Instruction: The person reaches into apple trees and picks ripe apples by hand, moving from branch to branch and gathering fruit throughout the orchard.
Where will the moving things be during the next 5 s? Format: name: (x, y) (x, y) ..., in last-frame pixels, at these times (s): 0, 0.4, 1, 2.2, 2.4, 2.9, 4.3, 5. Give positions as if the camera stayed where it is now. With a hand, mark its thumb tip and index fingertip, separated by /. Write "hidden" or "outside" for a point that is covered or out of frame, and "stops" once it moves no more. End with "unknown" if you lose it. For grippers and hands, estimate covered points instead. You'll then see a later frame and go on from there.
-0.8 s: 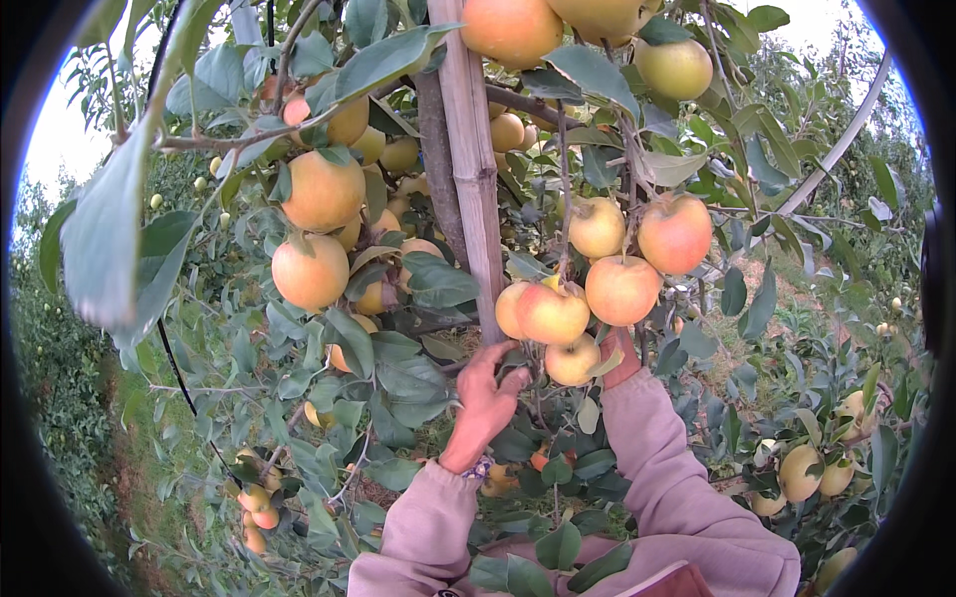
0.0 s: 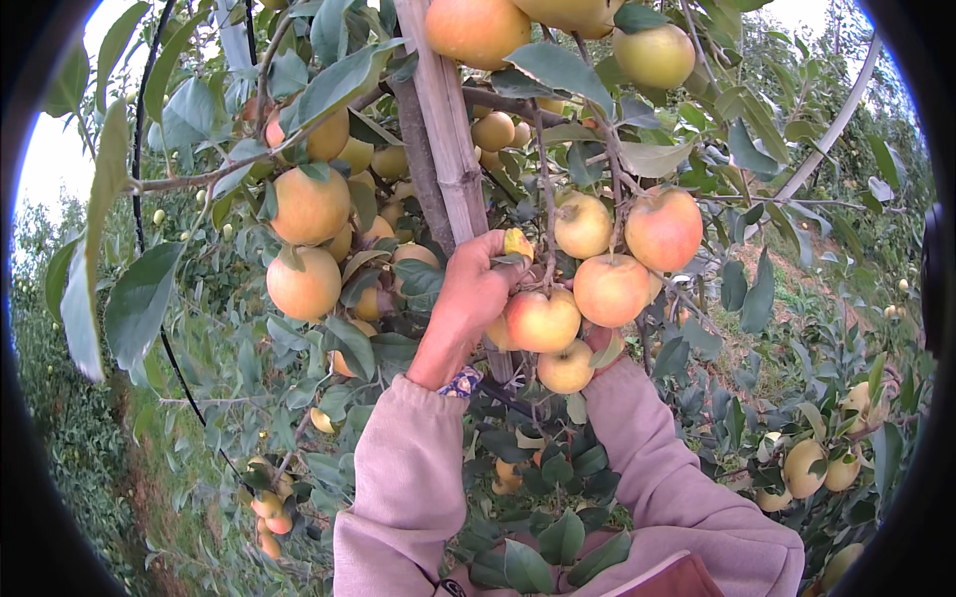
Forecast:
small yellow leaves: (517, 243) (530, 251) (518, 256) (457, 364) (473, 390) (510, 433) (462, 474) (467, 485)
left hand: (528, 265)/(534, 254) (550, 274)/(546, 261) (537, 281)/(539, 268) (459, 372)/(465, 366) (480, 406)/(487, 403) (514, 460)/(528, 446) (475, 496)/(481, 479) (477, 496)/(483, 488)
right hand: (552, 285)/(544, 267) (546, 291)/(538, 268) (551, 305)/(545, 274) (572, 339)/(570, 321) (591, 347)/(589, 339) (608, 282)/(626, 262) (612, 249)/(616, 241) (626, 225)/(622, 220)

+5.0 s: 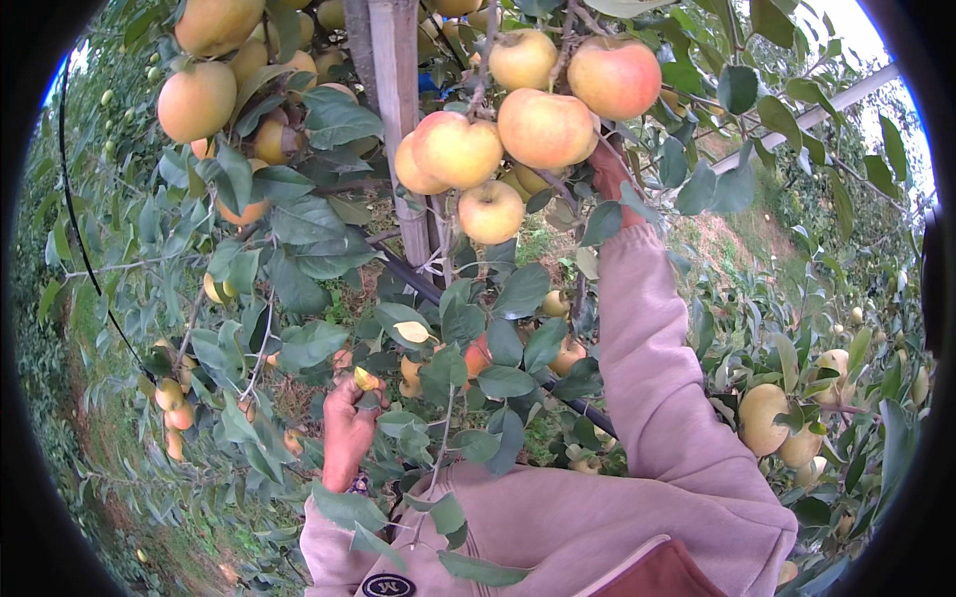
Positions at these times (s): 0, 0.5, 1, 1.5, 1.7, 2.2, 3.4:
right hand: (587, 126)/(583, 120) (594, 119)/(592, 112) (576, 117)/(576, 109) (563, 134)/(563, 124) (581, 143)/(582, 131) (555, 149)/(556, 131) (583, 159)/(571, 143)

